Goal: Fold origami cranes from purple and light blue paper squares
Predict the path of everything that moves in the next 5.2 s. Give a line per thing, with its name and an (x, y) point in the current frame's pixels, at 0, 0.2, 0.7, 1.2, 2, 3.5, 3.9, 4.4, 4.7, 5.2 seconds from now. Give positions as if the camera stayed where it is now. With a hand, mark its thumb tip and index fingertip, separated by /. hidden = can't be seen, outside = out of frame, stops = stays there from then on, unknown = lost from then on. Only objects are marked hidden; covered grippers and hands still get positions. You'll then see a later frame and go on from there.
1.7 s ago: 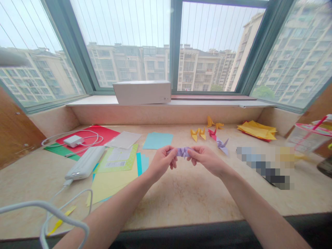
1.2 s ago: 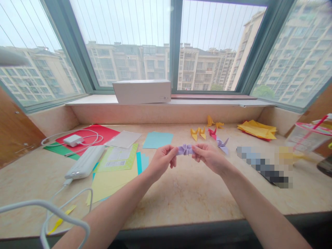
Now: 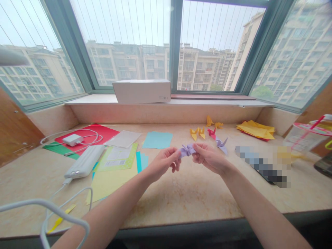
left hand: (182, 151)/(179, 160) (186, 157)/(182, 164) (183, 154)/(179, 161) (182, 154)/(179, 161) (183, 154)/(183, 157) (180, 151)/(181, 152) (179, 150)/(179, 147) (174, 145)/(174, 143) (179, 150)/(181, 149) (183, 154)/(183, 149)
right hand: (193, 144)/(193, 155) (189, 152)/(190, 161) (196, 144)/(198, 152) (196, 144)/(198, 152) (193, 148)/(191, 146) (188, 146)/(184, 146) (185, 151)/(185, 159) (188, 151)/(189, 160) (187, 151)/(186, 159) (183, 155)/(183, 158)

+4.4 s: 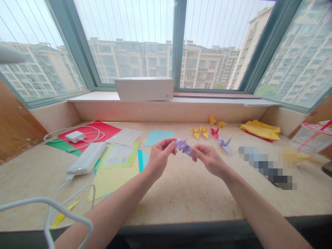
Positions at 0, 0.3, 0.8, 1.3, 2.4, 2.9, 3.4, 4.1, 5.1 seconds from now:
purple origami crane: (184, 147) (186, 150) (185, 147) (182, 146) (182, 150) (182, 152) (175, 162) (181, 157) (183, 158)
left hand: (177, 144)/(177, 141) (182, 149)/(184, 148) (186, 153)/(186, 148) (184, 150)/(185, 147) (181, 147)/(178, 142) (180, 151)/(181, 144) (168, 147)/(173, 143) (164, 144)/(171, 143) (165, 146)/(173, 146)
right hand: (192, 150)/(192, 159) (190, 150)/(189, 158) (186, 154)/(186, 157) (185, 156)/(180, 156) (188, 149)/(184, 145) (194, 142)/(189, 141) (187, 156)/(184, 153) stops

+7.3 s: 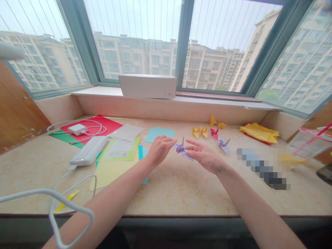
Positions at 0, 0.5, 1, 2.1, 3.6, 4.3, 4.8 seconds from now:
purple origami crane: (181, 149) (180, 150) (182, 146) (184, 145) (187, 145) (185, 144) (185, 141)
left hand: (173, 145)/(177, 143) (173, 142)/(178, 138) (172, 141)/(177, 136) (172, 143)/(179, 136) (179, 140)/(177, 146) (177, 139)/(174, 144) (180, 141)/(178, 140)
right hand: (187, 153)/(185, 141) (184, 151)/(182, 160) (189, 148)/(192, 160) (190, 147)/(194, 158) (193, 143)/(194, 152) (195, 145)/(192, 154) (192, 146)/(188, 153)

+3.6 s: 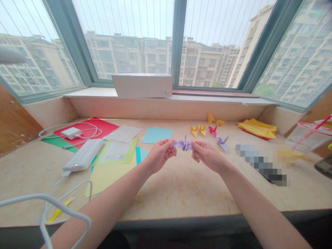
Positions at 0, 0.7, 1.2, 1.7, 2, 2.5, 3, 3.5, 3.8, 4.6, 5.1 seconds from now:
purple origami crane: (185, 145) (183, 144) (182, 141) (182, 147) (180, 150) (184, 150) (207, 135) (209, 140) stops
left hand: (176, 140)/(174, 146) (174, 139)/(172, 145) (177, 142)/(175, 140) (180, 146)/(179, 147) (180, 148)/(179, 149) (181, 150)/(181, 150) (177, 150)/(178, 155) stops
right hand: (191, 143)/(193, 152) (193, 144)/(190, 154) (190, 146)/(186, 153) (184, 151)/(183, 162) (182, 155)/(183, 166) (187, 147)/(187, 149) (210, 133)/(209, 130) (214, 135)/(213, 132) (225, 130)/(220, 128) (211, 132)/(209, 129) (214, 133)/(209, 130)

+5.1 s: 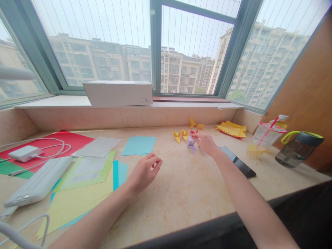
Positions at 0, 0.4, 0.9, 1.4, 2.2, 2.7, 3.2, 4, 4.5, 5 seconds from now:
purple origami crane: (191, 144) (164, 155) (159, 154) (161, 155) (164, 154) (163, 156) (164, 157) (163, 162) stops
left hand: (160, 163)/(161, 168) (157, 153)/(162, 153) (160, 157)/(163, 155) (159, 157)/(165, 154) (163, 163)/(165, 171) (160, 159)/(163, 156) (159, 161)/(162, 159) (158, 158)/(160, 158) (157, 157)/(162, 163) (157, 156)/(161, 161)
right hand: (195, 138)/(190, 136) (174, 148)/(171, 144) (165, 159)/(162, 152) (165, 159)/(165, 149) (165, 159)/(163, 158) (164, 161)/(167, 154) (166, 162)/(166, 157) (165, 165)/(165, 162) (164, 166)/(163, 165) (165, 165)/(162, 159)

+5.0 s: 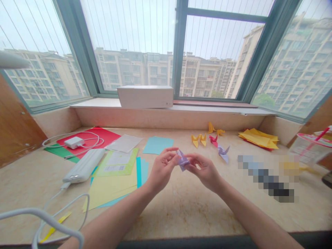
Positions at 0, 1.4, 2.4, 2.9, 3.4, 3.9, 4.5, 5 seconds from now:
left hand: (179, 156)/(182, 162) (182, 162)/(188, 158) (183, 160)/(190, 159) (183, 161)/(187, 159) (186, 167)/(187, 160) (185, 167)/(185, 163) (185, 167)/(185, 166) (184, 165)/(185, 162)
right hand: (186, 166)/(183, 159) (190, 162)/(191, 160) (192, 160)/(187, 157) (189, 163)/(188, 157) (189, 162)/(190, 159) (191, 165)/(189, 166) (190, 165)/(191, 155) (192, 164)/(192, 166)

